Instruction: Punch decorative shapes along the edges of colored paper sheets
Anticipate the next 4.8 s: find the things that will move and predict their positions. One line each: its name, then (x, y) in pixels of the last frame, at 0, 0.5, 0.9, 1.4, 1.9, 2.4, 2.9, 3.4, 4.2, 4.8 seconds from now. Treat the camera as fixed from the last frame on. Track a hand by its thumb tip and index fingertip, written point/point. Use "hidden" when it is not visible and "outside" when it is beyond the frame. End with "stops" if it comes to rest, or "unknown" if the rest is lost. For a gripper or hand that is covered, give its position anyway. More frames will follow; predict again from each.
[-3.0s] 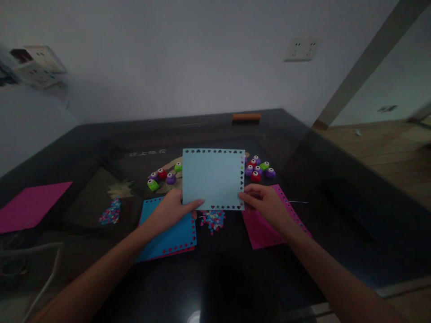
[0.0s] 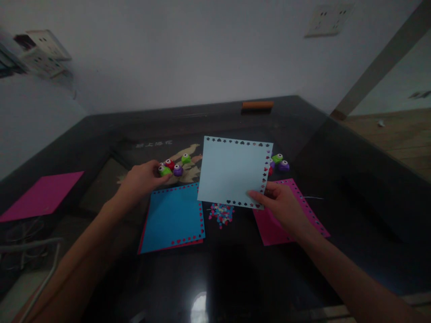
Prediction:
light blue paper sheet with punched edges: (234, 172) (242, 164) (246, 161) (249, 157) (246, 159) (244, 161) (248, 171) (251, 174) stops
green craft paper punch: (164, 170) (193, 175) (216, 195) (219, 199) (219, 200) (218, 200) stops
left hand: (171, 175)/(163, 173) (198, 182)/(196, 173) (220, 201)/(220, 190) (224, 205)/(224, 196) (223, 208)/(223, 194) (222, 205)/(221, 196) (222, 202)/(222, 196) stops
right hand: (248, 192)/(244, 188) (252, 187)/(249, 183) (255, 185)/(252, 180) (256, 186)/(254, 183) (255, 188)/(252, 186) (253, 192)/(250, 188) (247, 197)/(246, 190) (246, 198)/(244, 178) stops

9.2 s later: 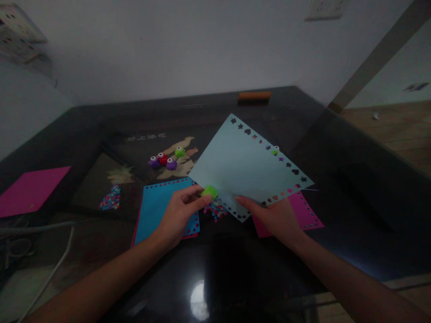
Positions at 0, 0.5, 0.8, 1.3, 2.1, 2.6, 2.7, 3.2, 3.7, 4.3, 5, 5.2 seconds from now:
light blue paper sheet with punched edges: (244, 170) (245, 168) (244, 169) (246, 165) (249, 164) (248, 163) (248, 162) (250, 160) (249, 168) (318, 163) (333, 160) (333, 160)
green craft paper punch: (209, 193) (210, 194) (210, 193) (212, 194) (207, 202) (204, 208) (203, 208) (203, 203) (195, 191) (214, 189) (253, 161) (253, 162)
left hand: (215, 196)/(214, 196) (214, 198)/(216, 194) (213, 196)/(216, 192) (217, 197)/(216, 193) (211, 210)/(215, 200) (201, 216)/(215, 201) (200, 216)/(215, 202) (201, 211)/(215, 199) (205, 200)/(212, 186) (220, 194)/(224, 184) (256, 165)/(249, 160) (256, 166)/(249, 160)
right hand: (237, 197)/(239, 174) (238, 197)/(238, 177) (238, 196)/(237, 177) (242, 192)/(241, 171) (245, 189)/(242, 172) (245, 189)/(241, 172) (244, 189)/(241, 172) (252, 180)/(246, 175) (264, 172)/(257, 167) (327, 165)/(327, 162) (348, 161)/(345, 159) (348, 161)/(344, 158)

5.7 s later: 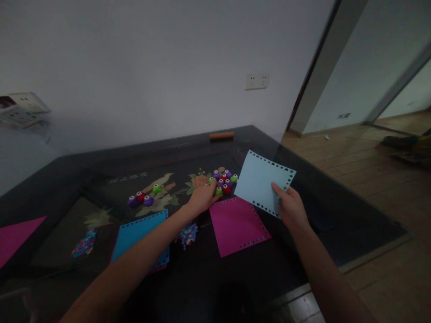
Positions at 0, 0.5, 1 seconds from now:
light blue paper sheet with punched edges: (263, 183) (254, 193) (243, 219)
left hand: (221, 196)/(217, 186) (210, 200)/(211, 193) (207, 242)/(215, 236)
right hand: (270, 183)/(271, 181) (261, 189)/(262, 187) (246, 210)/(247, 198)

